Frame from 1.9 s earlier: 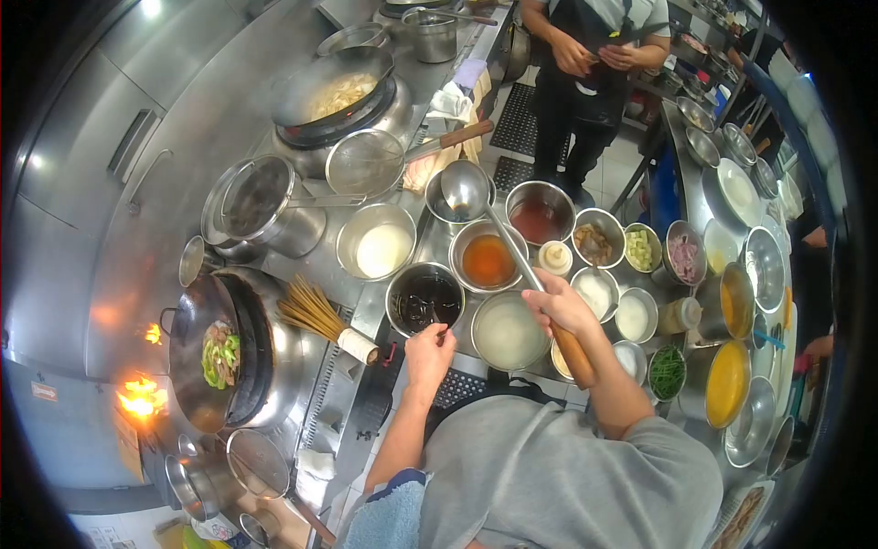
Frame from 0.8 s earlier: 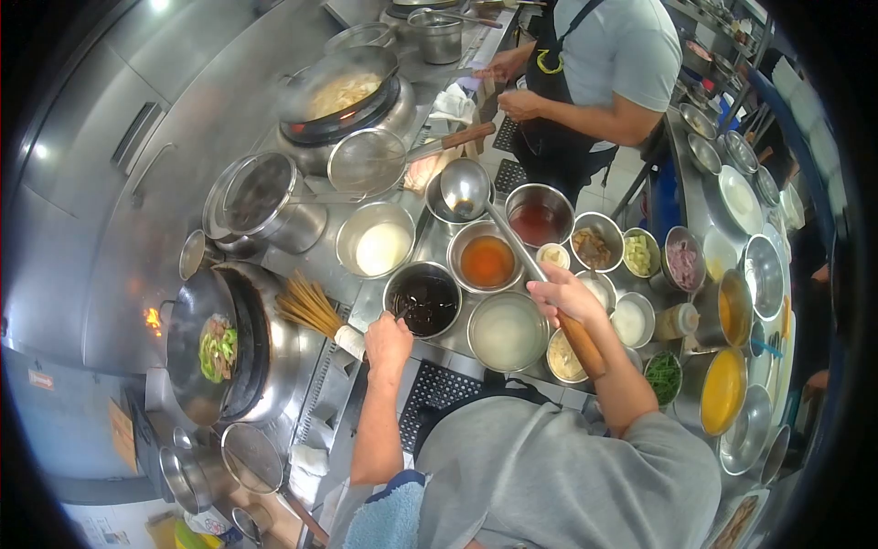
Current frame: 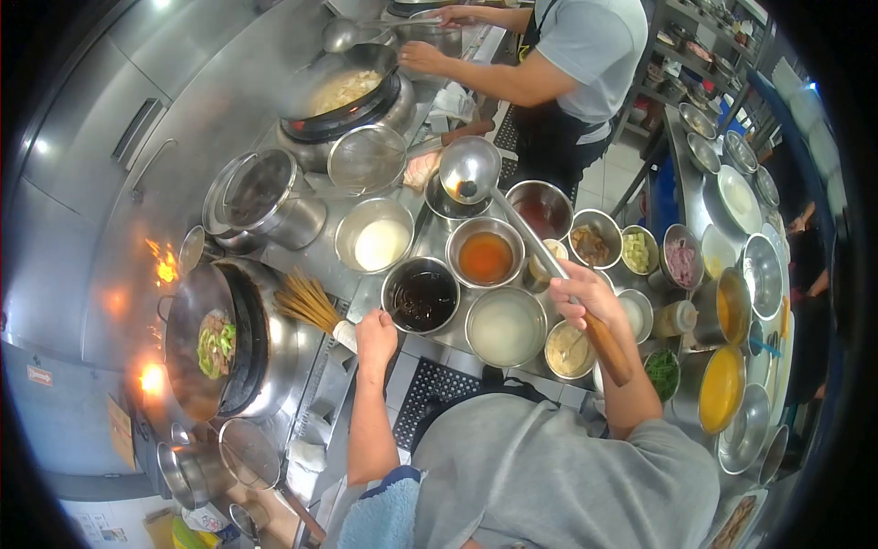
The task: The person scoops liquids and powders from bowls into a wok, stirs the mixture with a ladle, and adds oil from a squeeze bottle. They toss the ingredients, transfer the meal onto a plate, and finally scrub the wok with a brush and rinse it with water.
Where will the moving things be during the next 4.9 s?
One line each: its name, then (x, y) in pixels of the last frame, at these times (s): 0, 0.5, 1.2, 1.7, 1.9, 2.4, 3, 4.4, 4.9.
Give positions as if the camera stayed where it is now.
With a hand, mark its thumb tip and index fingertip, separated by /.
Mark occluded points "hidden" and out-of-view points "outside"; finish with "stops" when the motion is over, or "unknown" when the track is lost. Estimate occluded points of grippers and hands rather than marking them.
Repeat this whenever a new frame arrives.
steel ladle with wooden handle: (530, 236) (495, 320) (474, 384) (506, 368) (520, 358) (531, 346) (300, 357) (209, 346) (207, 366)
small sauce-coated metal spoon: (401, 307) (380, 321) (377, 303) (382, 306) (382, 314) (387, 328) hidden hidden hidden
left hand: (385, 312)/(384, 316) (352, 336)/(362, 338) (349, 332)/(354, 328) (361, 338)/(362, 332) (364, 346)/(364, 340) (377, 352)/(375, 346) (372, 458)/(365, 451) (422, 498)/(427, 498) (414, 493)/(418, 493)
right hand: (556, 282)/(541, 263) (529, 379)/(515, 353) (492, 437)/(486, 407) (535, 413)/(530, 402) (549, 399)/(544, 390) (563, 384)/(549, 369) (360, 382)/(338, 371) (233, 355)/(231, 349) (225, 367)/(227, 364)

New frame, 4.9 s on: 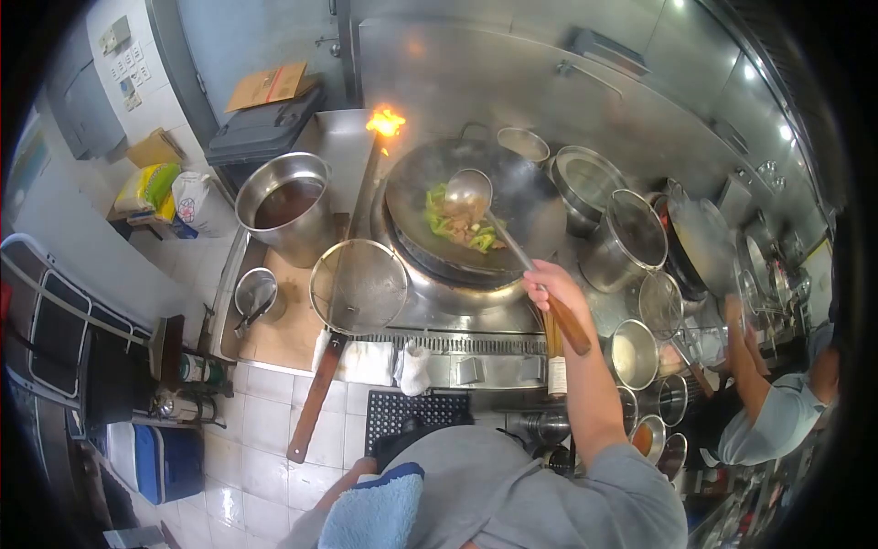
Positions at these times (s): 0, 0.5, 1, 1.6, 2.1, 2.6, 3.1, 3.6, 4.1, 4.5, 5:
steel ladle with wooden handle: (510, 244) (506, 257) (544, 258) (545, 254) (543, 257) (550, 311) (508, 408) (517, 534) (532, 541) stops
black wok with meat and green peppers: (471, 207) (475, 204) (473, 218) (474, 208) (475, 212) (488, 206) stops
long thin metal seasoning spoon: (614, 537) (614, 537) (614, 537) (614, 537) (614, 537) (614, 537) (614, 537) outside stops
left hand: (376, 465)/(375, 467) (484, 295)/(481, 287) (504, 291)/(498, 287) (504, 279)/(497, 279) (504, 277)/(497, 277) (557, 330)/(556, 324) (452, 447)/(458, 451) outside outside stops
right hand: (528, 275)/(521, 270) (531, 315)/(528, 280) (550, 292)/(554, 265) (545, 299)/(548, 279) (541, 299)/(555, 271) (512, 342)/(547, 318) (629, 535)/(630, 537) outside stops

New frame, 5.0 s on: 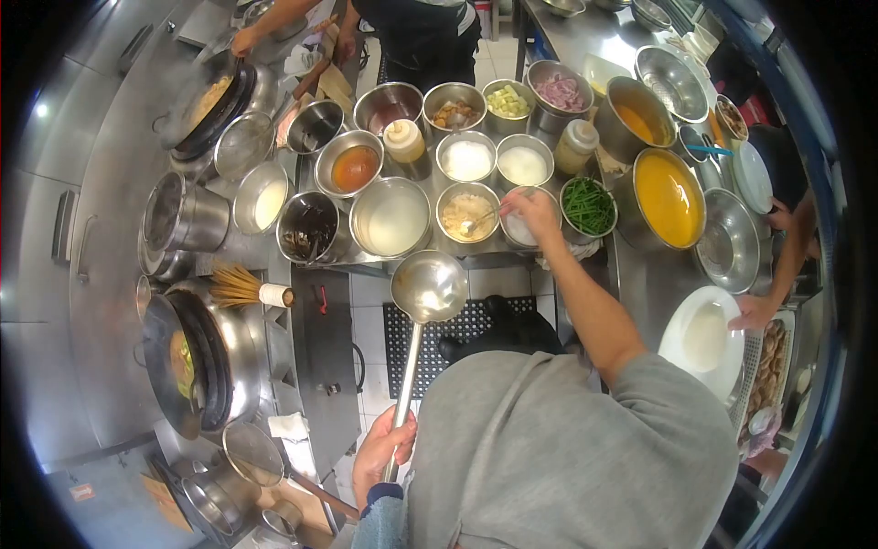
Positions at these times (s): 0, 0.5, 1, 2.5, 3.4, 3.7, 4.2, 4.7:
steel ladle with wooden handle: (413, 354) (409, 356) (407, 363) (423, 346) (434, 338) (442, 331) (234, 428) (189, 442)
long thin metal seasoning spoon: (494, 211) (500, 236) (483, 149) (535, 160) (557, 170) (523, 188) hidden hidden
squeeze bottle of amber oil: (406, 145) (406, 145) (406, 145) (406, 145) (406, 145) (406, 145) (402, 137) (379, 108)
left hand: (417, 424)/(413, 422) (406, 422)/(402, 420) (409, 434)/(405, 429) (413, 426)/(407, 420) (428, 416)/(425, 411) (435, 407)/(434, 402) (267, 467)/(268, 458) (202, 443)/(203, 443)
right hand: (512, 196)/(505, 202) (515, 231)/(509, 235) (495, 141)/(493, 144) (548, 157)/(545, 161) (592, 166)/(582, 169) (546, 175)/(541, 174) (393, 163)/(401, 123) (362, 134)/(367, 93)

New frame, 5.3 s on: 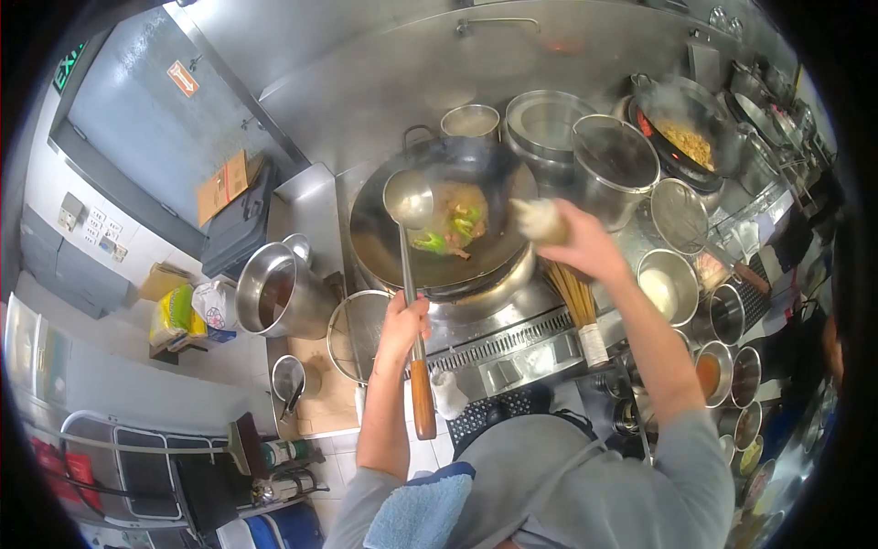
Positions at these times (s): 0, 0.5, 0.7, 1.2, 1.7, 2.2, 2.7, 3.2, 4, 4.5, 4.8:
steel ladle with wooden handle: (409, 277) (420, 284) (422, 280) (421, 279) (419, 281) (395, 267) (407, 263) (413, 264) (424, 267) (425, 303) (431, 308)
squeeze bottle of amber oil: (543, 222) (500, 200) (508, 198) (522, 193) (525, 195) (667, 332) (756, 412) (732, 424) stops
squeeze bottle of dark sauce: (726, 518) (726, 518) (726, 518) (726, 518) (726, 518) (726, 518) (726, 518) (752, 474) (790, 355) (522, 218) (501, 206)
left hand: (425, 302)/(423, 298) (431, 300)/(432, 296) (431, 297)/(433, 294) (431, 294)/(431, 294) (428, 294)/(427, 295) (402, 290)/(392, 279) (406, 281)/(402, 288) unknown
right hand: (545, 253)/(551, 206) (492, 215)/(483, 196) (502, 217)/(492, 193) (518, 212)/(507, 186) (518, 217)/(510, 185) (654, 341)/(682, 299) (747, 409)/(770, 409) unknown

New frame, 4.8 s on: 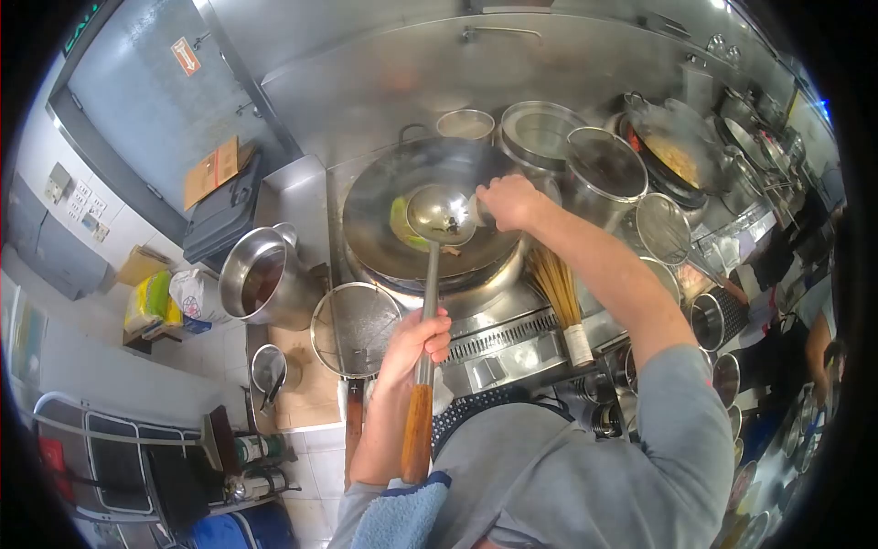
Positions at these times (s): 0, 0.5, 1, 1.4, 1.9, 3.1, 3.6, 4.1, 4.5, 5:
steel ladle with wooden handle: (431, 294) (400, 265) (414, 238) (461, 256) hidden (500, 225) (476, 242) (486, 206) (489, 253) (506, 256)
black wok with meat and green peppers: (434, 210) (434, 210) (434, 210) (434, 210) (434, 210) (434, 210) (434, 210) (433, 207) (433, 207) (445, 228)
squeeze bottle of dark sauce: (499, 203) (593, 208) (695, 438) (723, 506) (723, 513) hidden hidden hidden hidden hidden
white folded cloth: (432, 390) (432, 390) (432, 390) (432, 390) hidden (428, 381) (427, 350) (420, 290) (426, 281) (458, 313)
left hand: (445, 322)/(443, 314) (410, 288)/(409, 288) (415, 253)/(406, 261) (455, 265)/(452, 265) (553, 320)/(552, 298) (442, 394)/(414, 376) (424, 339)/(440, 333) (415, 268)/(430, 273) (430, 268)/(433, 268) (455, 292)/(461, 291)
right hand: (504, 220)/(492, 195) (571, 221)/(588, 171) (694, 442)/(723, 420) (728, 507)/(751, 503) (726, 511)/(738, 520) (514, 261)/(511, 253) (496, 240)/(498, 245) (492, 236)/(493, 211) (527, 295)/(509, 254) (540, 296)/(522, 256)

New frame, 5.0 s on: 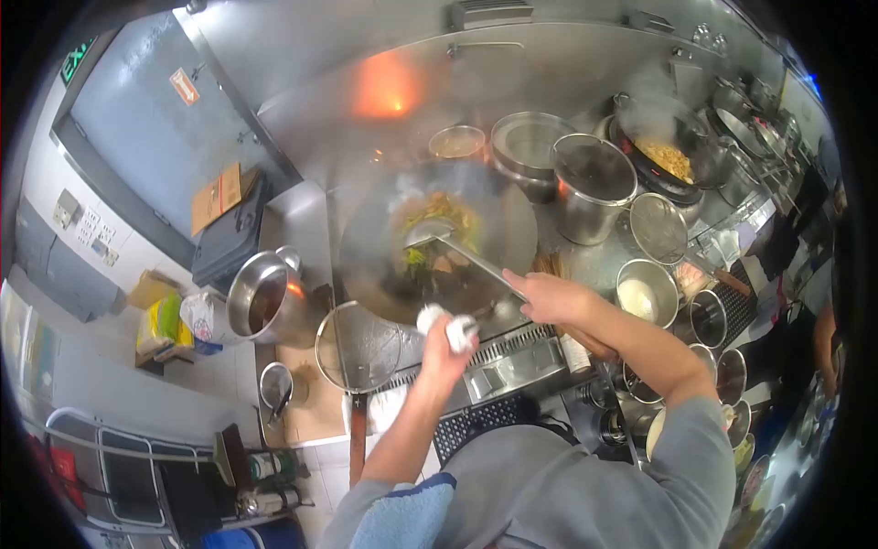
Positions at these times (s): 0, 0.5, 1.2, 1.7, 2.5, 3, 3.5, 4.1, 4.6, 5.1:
steel ladle with wooden handle: (491, 269) (494, 275) (500, 256) (457, 269) (503, 285) (479, 270) (502, 267) (475, 226) (468, 233) (454, 253)
black wok with meat and green peppers: (439, 244) (435, 241) (427, 236) (428, 241) (428, 243) (427, 236) (412, 243) (405, 236) stops
white folded cloth: (450, 327) (433, 305) (431, 304) (426, 297) (436, 310) (430, 299) (424, 299) (419, 371) (431, 379) (425, 390)
left hand: (446, 307)/(451, 305) (433, 299)/(438, 296) (433, 294)/(438, 292) (428, 286)/(437, 285) (437, 296)/(442, 293) (433, 295)/(438, 293) (423, 287)/(430, 286) (422, 359)/(432, 356) (434, 370)/(440, 367) (431, 382)/(436, 377)
right hand: (526, 306)/(508, 268) (524, 310)/(511, 271) (502, 286)/(502, 254) (478, 295)/(469, 264) (539, 320)/(515, 278) (519, 305)/(496, 271) (523, 310)/(517, 275) (505, 278)/(502, 243) (482, 259)/(478, 243) (476, 245)/(475, 249)

